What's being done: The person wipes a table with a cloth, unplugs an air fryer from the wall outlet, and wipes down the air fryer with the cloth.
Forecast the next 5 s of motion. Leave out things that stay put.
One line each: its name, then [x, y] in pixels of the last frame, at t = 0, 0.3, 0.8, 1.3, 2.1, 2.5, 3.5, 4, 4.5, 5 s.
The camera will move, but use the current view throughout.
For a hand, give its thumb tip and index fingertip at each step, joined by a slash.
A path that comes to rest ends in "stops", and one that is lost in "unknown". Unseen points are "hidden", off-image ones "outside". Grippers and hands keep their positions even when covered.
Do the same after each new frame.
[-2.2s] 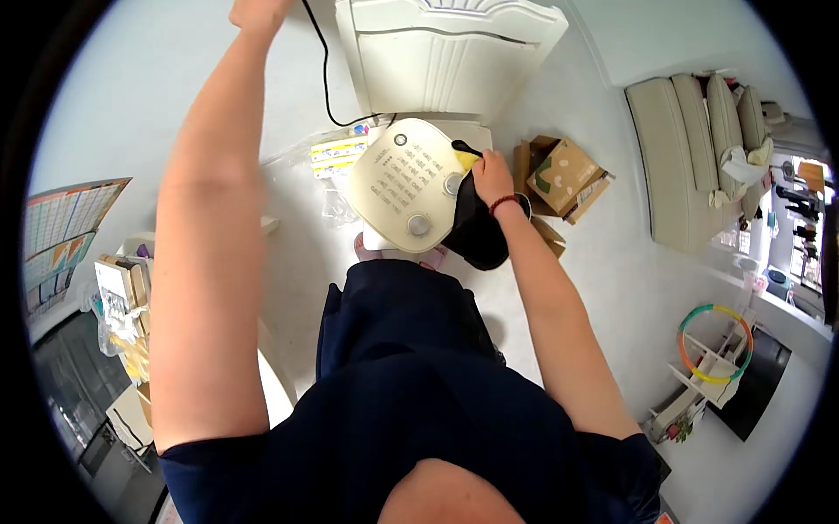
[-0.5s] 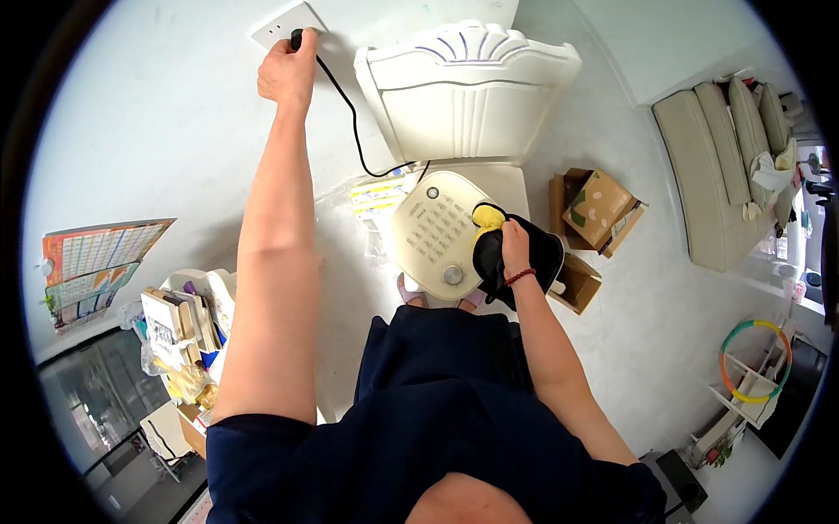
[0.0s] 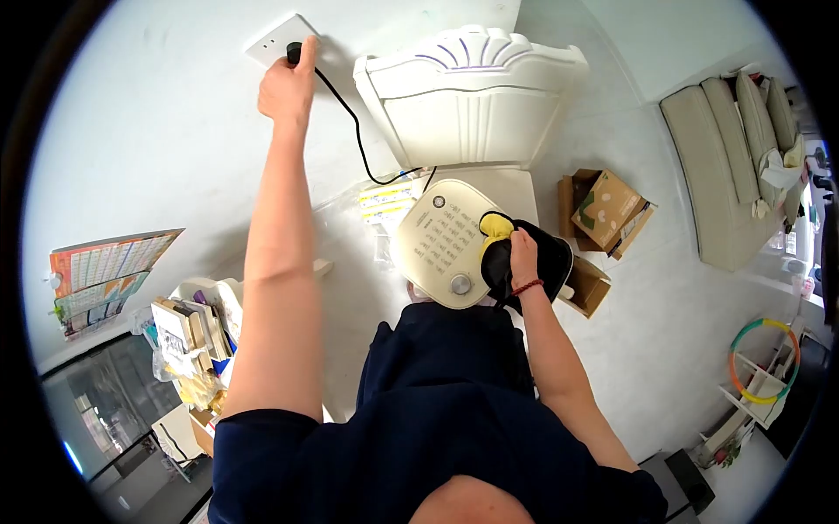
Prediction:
yellow and dark gray cloth: [497, 252] [496, 251] [496, 251] [496, 251] [497, 251] [497, 250] [463, 219] [490, 252] [516, 299] [472, 288]
black power plug with cord: [295, 52] [292, 52] [292, 52] [269, 94] outside [417, 2] [433, 203] [443, 216] stops
left hand: [311, 44]/[302, 73] [307, 45]/[301, 75] [309, 43]/[308, 73] [282, 80]/[284, 106] [507, 4]/[466, 13] [446, 11]/[441, 24] [436, 210]/[432, 199] [448, 238]/[437, 215] [449, 237]/[436, 213] [446, 246]/[439, 210]
right hand: [514, 233]/[505, 234] [515, 232]/[507, 234] [519, 232]/[511, 234] [518, 232]/[510, 234] [518, 233]/[512, 236] [517, 233]/[510, 234] [476, 235]/[471, 223] [519, 273]/[523, 266] [502, 292]/[504, 298] [470, 293]/[477, 288]

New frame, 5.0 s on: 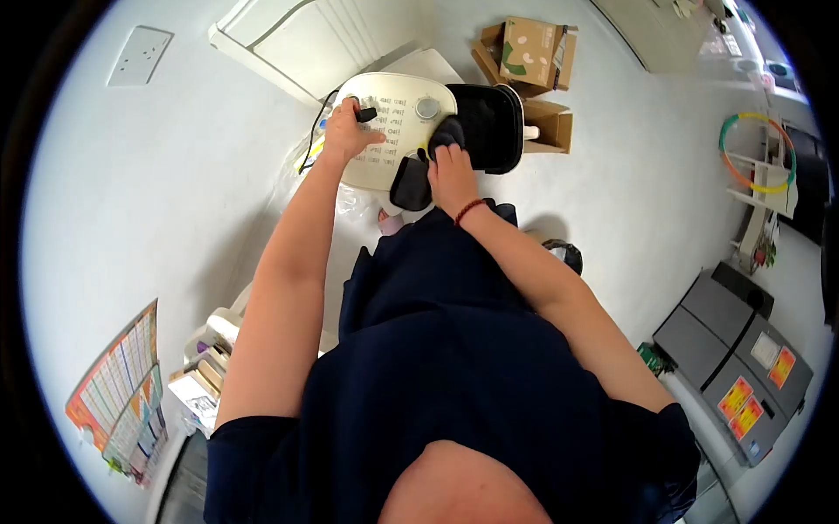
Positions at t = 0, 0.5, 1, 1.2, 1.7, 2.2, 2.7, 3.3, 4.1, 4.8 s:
yellow and dark gray cloth: [429, 160] [455, 137] [464, 133] [465, 105] [453, 87] [443, 86] [451, 98] [438, 87] [414, 74] [423, 61]
black power plug with cord: [366, 114] [365, 116] [360, 117] [361, 116] [411, 119] stops
left hand: [381, 138]/[356, 110] [381, 139]/[360, 112] [377, 139]/[356, 111] [380, 139]/[358, 112] [423, 129]/[412, 86] [424, 137]/[423, 94] [425, 136]/[422, 92] [424, 138]/[416, 91] [424, 138]/[399, 85] [402, 134]/[391, 97]
right hand: [429, 167]/[433, 157] [450, 130]/[454, 117] [456, 129]/[459, 118] [459, 126]/[459, 117] [457, 107]/[452, 99] [454, 104]/[445, 95] [462, 120]/[452, 115] [461, 103]/[446, 103] [432, 87]/[417, 84] [431, 53]/[419, 53]

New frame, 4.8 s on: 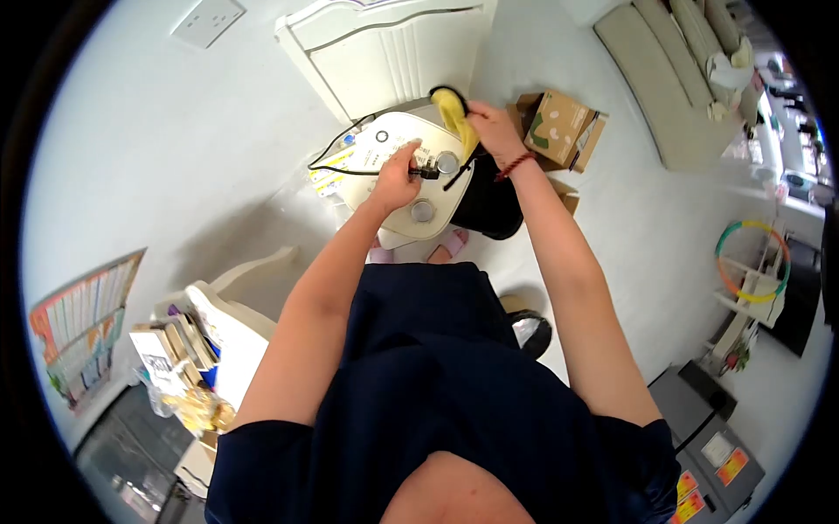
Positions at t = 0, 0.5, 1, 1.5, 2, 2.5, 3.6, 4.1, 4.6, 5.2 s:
yellow and dark gray cloth: [456, 121] [401, 139] [390, 151] [410, 172] [377, 175] [373, 157] [380, 207] [357, 197] [365, 201] [370, 201]
black power plug with cord: [427, 172] [400, 204] [379, 200] [427, 93] hidden hidden hidden hidden hidden hidden
left hand: [417, 181]/[418, 144] [384, 209]/[391, 201] [369, 209]/[370, 200] [413, 109]/[412, 100] [453, 122]/[456, 118] [346, 210]/[328, 193] [399, 229]/[366, 222] [353, 206]/[334, 198] [342, 201]/[335, 195] [353, 186]/[340, 165]
right hand: [465, 116]/[456, 112] [406, 179]/[397, 168] [401, 173]/[391, 164] [406, 211]/[398, 204] [405, 213]/[401, 197] [369, 190]/[353, 171] [397, 217]/[374, 186] [382, 219]/[365, 180] [387, 222]/[363, 186] [380, 213]/[365, 175]

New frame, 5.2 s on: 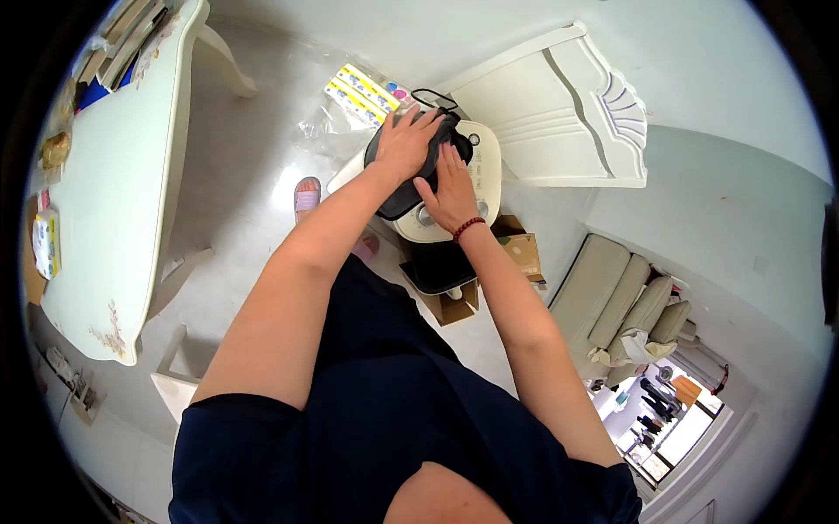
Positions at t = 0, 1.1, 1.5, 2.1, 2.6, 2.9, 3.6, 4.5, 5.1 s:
yellow and dark gray cloth: [417, 162] [398, 219] [440, 240] [374, 211] [378, 206] [361, 198] [381, 188] [368, 206] [385, 205]
left hand: [422, 137]/[439, 114] [386, 232]/[392, 237] [412, 244]/[408, 247] [375, 199]/[373, 195] [386, 187]/[380, 183] [391, 209]/[381, 209] [389, 166]/[381, 165] [391, 200]/[383, 198] [396, 212]/[394, 207]
right hand: [416, 181]/[442, 146] [389, 269]/[405, 229] [437, 264]/[461, 235] [432, 267]/[432, 268] [428, 226]/[430, 202] [428, 225]/[434, 199] [430, 226]/[438, 201] [436, 221]/[445, 200] [438, 221]/[447, 201]

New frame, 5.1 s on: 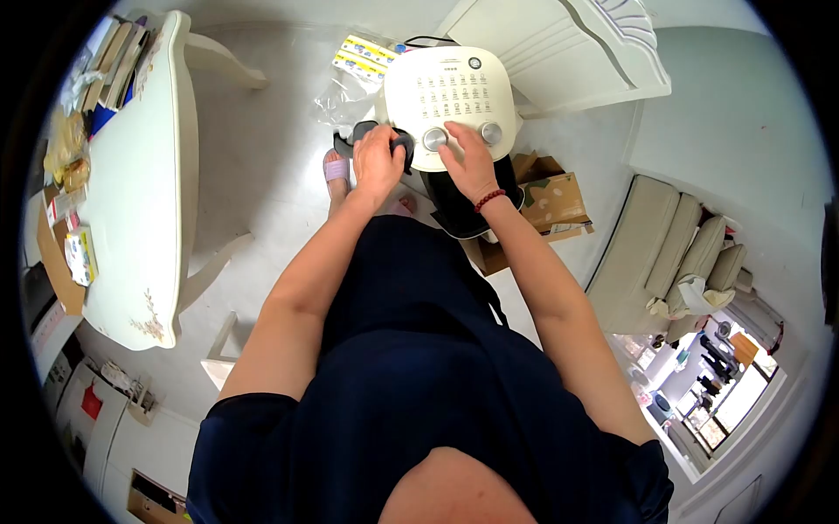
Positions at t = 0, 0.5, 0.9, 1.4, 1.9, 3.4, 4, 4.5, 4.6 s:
yellow and dark gray cloth: [385, 141] [409, 145] [416, 135] [413, 128] [406, 128] [393, 134] [398, 155] [386, 140] [393, 148]
left hand: [398, 147]/[395, 141] [408, 138]/[406, 133] [435, 111]/[427, 106] [427, 98]/[414, 92] [410, 96]/[392, 94] [388, 114]/[385, 114] [393, 138]/[391, 140] [394, 135]/[391, 136] [394, 145]/[391, 147]

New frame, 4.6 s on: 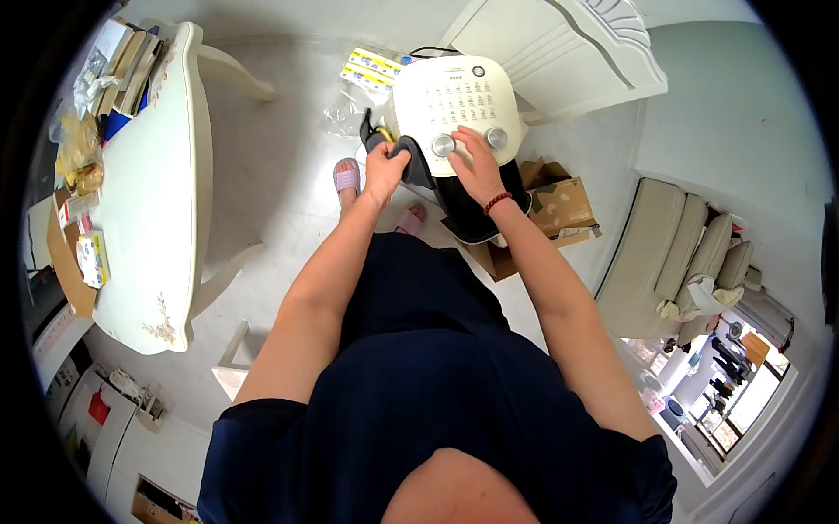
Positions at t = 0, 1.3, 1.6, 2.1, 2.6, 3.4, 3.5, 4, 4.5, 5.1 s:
yellow and dark gray cloth: [404, 155] [466, 149] [458, 143] [453, 134] [472, 117] [506, 121] [505, 118] [507, 155] [481, 157] [486, 157]
left hand: [404, 152]/[402, 153] [442, 178]/[427, 120] unknown
right hand: [451, 155]/[456, 135] [478, 164]/[462, 145] [470, 145]/[452, 133] [465, 133]/[447, 120] [475, 108]/[476, 102] [520, 115]/[502, 118] [521, 114]/[504, 117] [509, 168]/[503, 154] [480, 179]/[477, 156] [484, 179]/[483, 156]

